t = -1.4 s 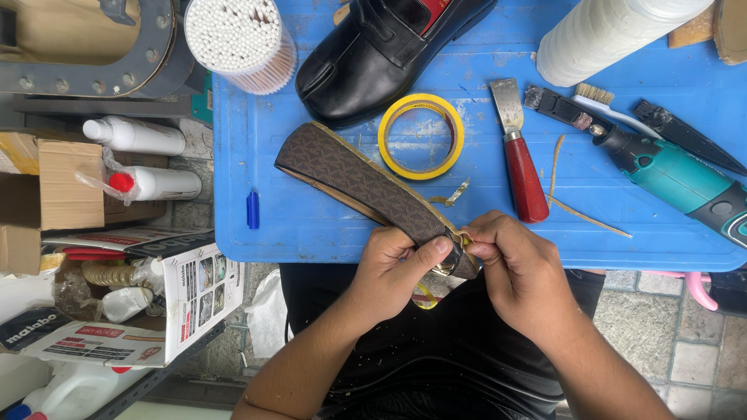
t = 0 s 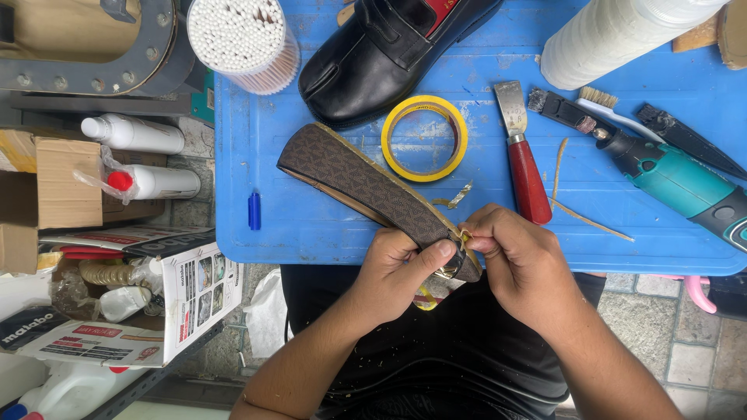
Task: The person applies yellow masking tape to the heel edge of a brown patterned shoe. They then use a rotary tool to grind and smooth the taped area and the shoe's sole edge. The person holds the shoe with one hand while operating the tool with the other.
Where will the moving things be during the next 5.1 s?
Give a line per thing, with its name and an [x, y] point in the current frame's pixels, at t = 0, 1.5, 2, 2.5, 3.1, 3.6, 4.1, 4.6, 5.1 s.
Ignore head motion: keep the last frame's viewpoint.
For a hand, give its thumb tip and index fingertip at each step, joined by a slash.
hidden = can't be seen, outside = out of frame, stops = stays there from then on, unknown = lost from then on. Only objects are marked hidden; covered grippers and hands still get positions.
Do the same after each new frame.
brown patterned flat shoe: [378, 195] [386, 194] [382, 191] [381, 190] [380, 191] [376, 191] [376, 193] [377, 210] [386, 210]
small yellow utility knife: hidden hidden [478, 243] [470, 240] [465, 237] [475, 234] [484, 264] [536, 261] [528, 269]
left hand: [448, 248]/[459, 257] [459, 263]/[461, 274] [450, 248]/[455, 251] [442, 240]/[455, 241] [440, 241]/[452, 242] [425, 238]/[439, 234] [443, 254]/[440, 228] [431, 248]/[423, 235] [442, 273]/[422, 226]
right hand: [480, 237]/[471, 238] [470, 220]/[469, 216] [483, 249]/[483, 238] [472, 239]/[473, 236] [467, 235]/[465, 233] [482, 240]/[476, 229] [479, 274]/[486, 255] [507, 270]/[514, 241] [480, 285]/[487, 239]

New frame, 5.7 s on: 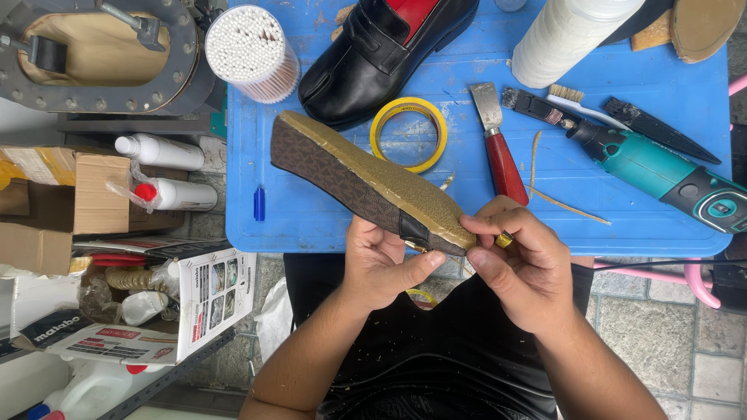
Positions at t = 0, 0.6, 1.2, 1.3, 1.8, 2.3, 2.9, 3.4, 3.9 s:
brown patterned flat shoe: [369, 183] [355, 174] [358, 149] [361, 148] [409, 143] [421, 140] [437, 136] [442, 163] [442, 163]
small yellow utility knife: [503, 240] [495, 236] [489, 226] [490, 222] [501, 209] [473, 208] [487, 206] stops
teal and black rotary tool: [657, 167] [657, 167] [657, 167] [657, 167] [657, 167] [657, 167] [674, 156] [621, 210] [620, 234]
left hand: [436, 258]/[414, 205] [377, 261]/[359, 179] [327, 245]/[364, 180] [324, 243]/[358, 168] [366, 251]/[406, 205] [408, 225]/[421, 200] [430, 234]/[428, 198] [486, 253]/[480, 221] [510, 309]/[487, 243]
right hand: [471, 254]/[468, 228] [449, 248]/[451, 209] [454, 238]/[448, 219] [455, 238]/[450, 213] [488, 212]/[496, 187] [471, 222]/[472, 196] [613, 174]/[663, 120] [665, 173]/[608, 173] [644, 200]/[622, 182]

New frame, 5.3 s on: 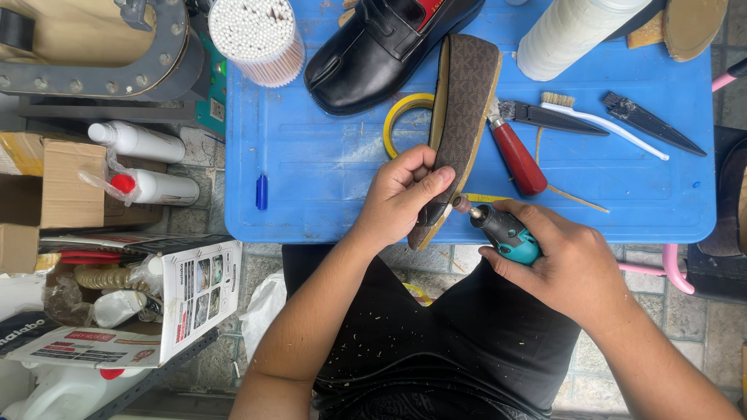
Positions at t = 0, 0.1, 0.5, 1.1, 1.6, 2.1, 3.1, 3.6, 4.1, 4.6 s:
teal and black rotary tool: [517, 241] [518, 241] [513, 244] [509, 247] [517, 241] [508, 248] [509, 250] [504, 256] [511, 248] [513, 244]
right hand: [486, 258]/[506, 203] [485, 258]/[508, 203] [484, 259]/[504, 210] [479, 262]/[499, 210] [487, 256]/[509, 204] [483, 264]/[496, 215] [480, 260]/[501, 213] [480, 265]/[498, 221] [484, 259]/[504, 210] [482, 256]/[505, 208]

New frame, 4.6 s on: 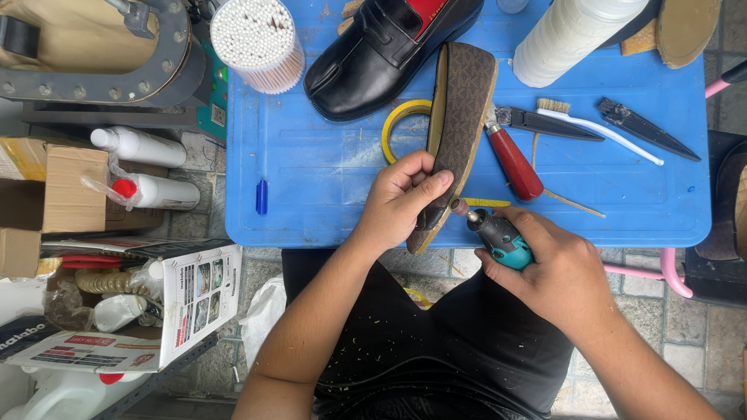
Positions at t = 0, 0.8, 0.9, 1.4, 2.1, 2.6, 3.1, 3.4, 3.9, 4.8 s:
teal and black rotary tool: [510, 246] [508, 248] [505, 254] [503, 262] stops
right hand: [480, 258]/[503, 211] [479, 259]/[502, 211] [478, 263]/[501, 216] [480, 275]/[499, 233] [479, 275]/[499, 233] [481, 280]/[496, 233] [479, 269]/[498, 227] [481, 272]/[498, 231] stops

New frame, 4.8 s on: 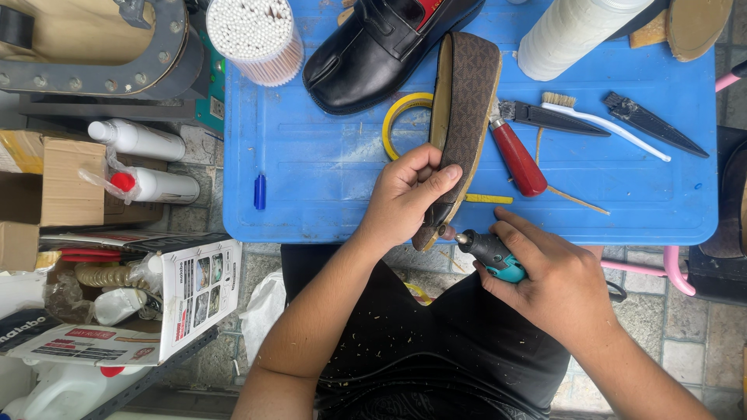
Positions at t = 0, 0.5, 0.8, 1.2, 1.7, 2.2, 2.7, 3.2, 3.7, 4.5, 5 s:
teal and black rotary tool: [502, 261] [502, 263] [506, 266] [534, 259] [533, 257] [532, 258] [527, 261] [525, 261] [530, 255] [519, 265] [521, 260]
left hand: [454, 171]/[453, 182] [455, 172]/[453, 182] [453, 170]/[455, 177] [473, 167]/[475, 156] [490, 162]/[488, 155] stops
right hand: [484, 276]/[499, 230] [483, 278]/[497, 232] [486, 279]/[498, 234] [501, 271]/[524, 220] [499, 271]/[524, 222] [498, 271]/[521, 227] [494, 274]/[518, 224] [492, 272]/[517, 224] [495, 267]/[517, 222] [486, 277]/[505, 226] [487, 269]/[511, 225]

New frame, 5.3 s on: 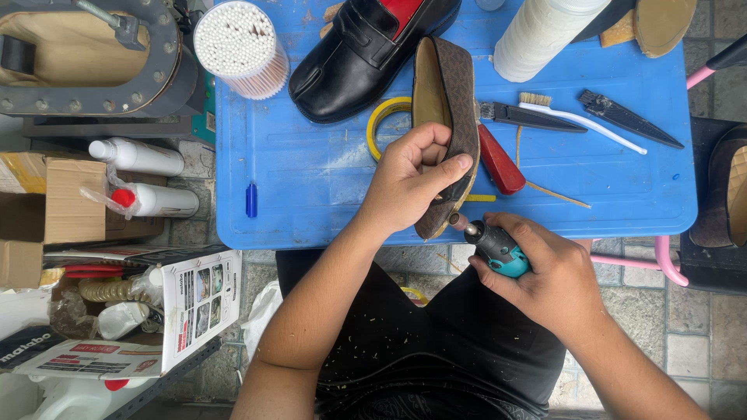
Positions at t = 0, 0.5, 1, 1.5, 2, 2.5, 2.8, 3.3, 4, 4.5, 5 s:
brown patterned flat shoe: [447, 136] [445, 138] [447, 136] [445, 137] [445, 137] [446, 136] [443, 137] [447, 134] [446, 136] [432, 136] [428, 136]
teal and black rotary tool: [504, 254] [495, 261] [497, 257] [493, 261] [496, 256] [494, 260] [490, 263] [495, 258] [487, 263] [516, 249] [499, 231]
left hand: [466, 160]/[464, 154] [466, 159]/[464, 154] [465, 159]/[463, 153] [464, 158]/[462, 152] [463, 156]/[463, 151] [463, 155]/[461, 150] [463, 157]/[461, 151] [463, 156]/[463, 149] [461, 154]/[461, 149] [424, 144]/[431, 133] [422, 145]/[429, 137]
right hand: [474, 264]/[491, 219] [467, 273]/[482, 225] [470, 265]/[486, 220] [468, 271]/[483, 225] [468, 266]/[487, 222] [469, 270]/[483, 224] [465, 275]/[480, 231] [471, 265]/[487, 223] [469, 275]/[482, 231] [482, 261]/[503, 215] [467, 252]/[488, 198]

